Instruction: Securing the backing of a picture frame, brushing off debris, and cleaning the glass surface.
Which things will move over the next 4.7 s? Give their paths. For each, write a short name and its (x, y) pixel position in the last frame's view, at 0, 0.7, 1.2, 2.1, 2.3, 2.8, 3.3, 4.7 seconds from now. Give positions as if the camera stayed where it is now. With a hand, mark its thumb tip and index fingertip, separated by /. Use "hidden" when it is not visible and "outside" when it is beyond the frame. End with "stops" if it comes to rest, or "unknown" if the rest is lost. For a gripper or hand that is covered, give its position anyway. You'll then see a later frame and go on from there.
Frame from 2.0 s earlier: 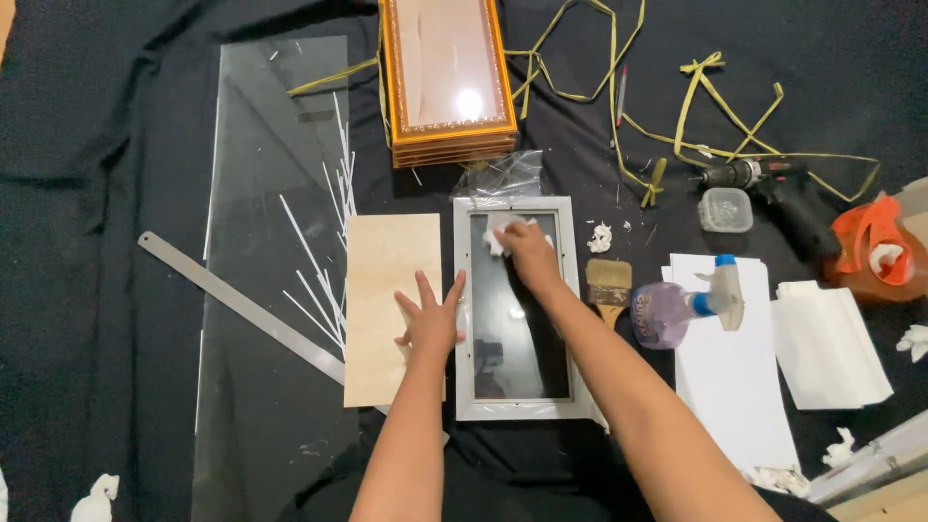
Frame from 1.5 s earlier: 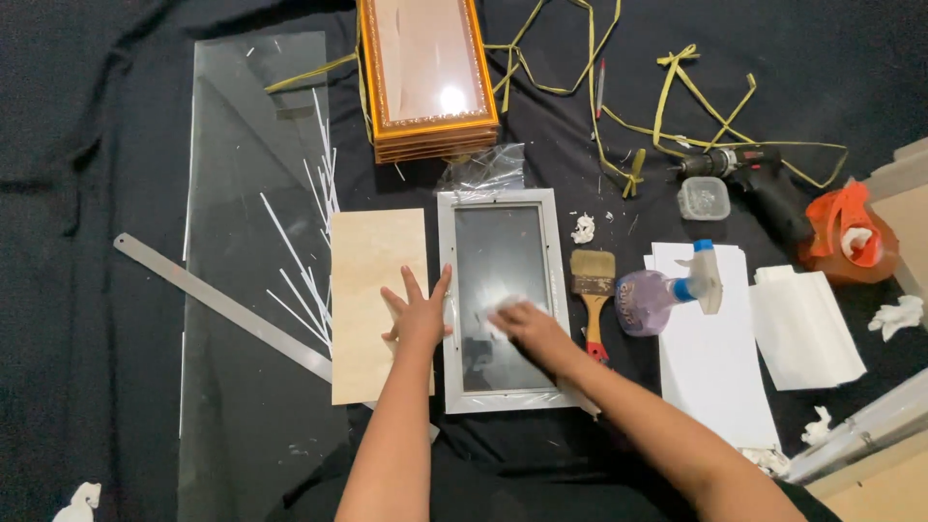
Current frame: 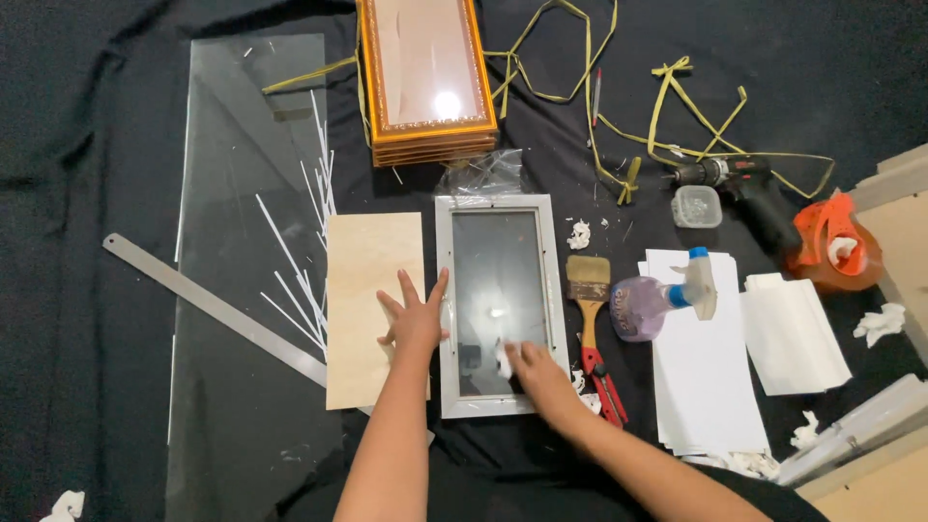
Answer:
crumpled white tissue: (505, 358) (503, 254) (504, 266) (518, 242) (522, 271) (534, 345) (503, 243) (556, 234)
right hand: (524, 371)/(507, 350) (511, 275)/(513, 270) (511, 283)/(509, 269) (530, 255)/(524, 252) (529, 217)/(527, 218) (537, 361)/(536, 356) (513, 222)/(517, 216) (546, 252)/(549, 234)

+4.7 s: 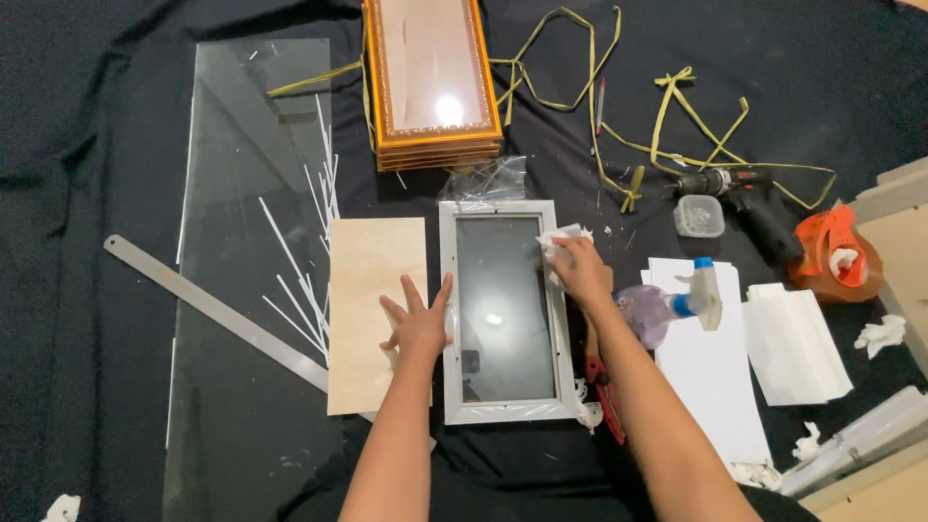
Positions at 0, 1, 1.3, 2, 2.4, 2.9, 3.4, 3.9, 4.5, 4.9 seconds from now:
crumpled white tissue: (560, 241) (470, 353) (473, 280) (492, 356) (483, 262) (493, 269) (519, 347) (532, 381) (529, 390) (513, 239)
right hand: (550, 258)/(553, 241) (487, 370)/(468, 351) (480, 296)/(470, 285) (505, 365)/(489, 352) (491, 273)/(480, 268) (500, 278)/(491, 273) (535, 355)/(521, 347) (547, 389)/(535, 391) (540, 397)/(531, 399) (524, 243)/(514, 245)

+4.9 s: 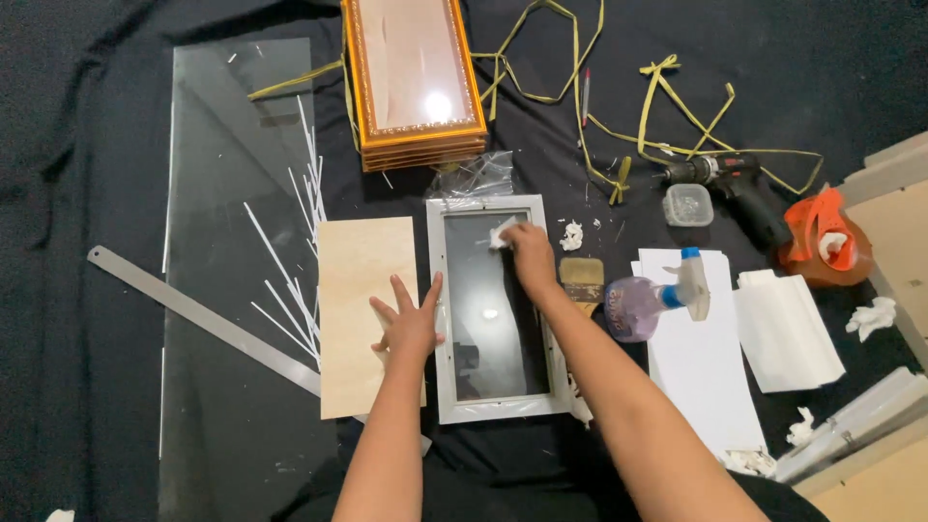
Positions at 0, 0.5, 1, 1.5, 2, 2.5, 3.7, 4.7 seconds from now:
crumpled white tissue: (502, 233) (498, 364) (471, 224) (480, 350) (463, 238) (475, 302) (491, 343) (461, 321)
right hand: (513, 237)/(503, 240) (511, 371)/(504, 372) (481, 225)/(472, 226) (494, 353)/(481, 350) (467, 247)/(462, 247) (479, 310)/(468, 301) (504, 333)/(498, 323) (484, 346)/(457, 314)

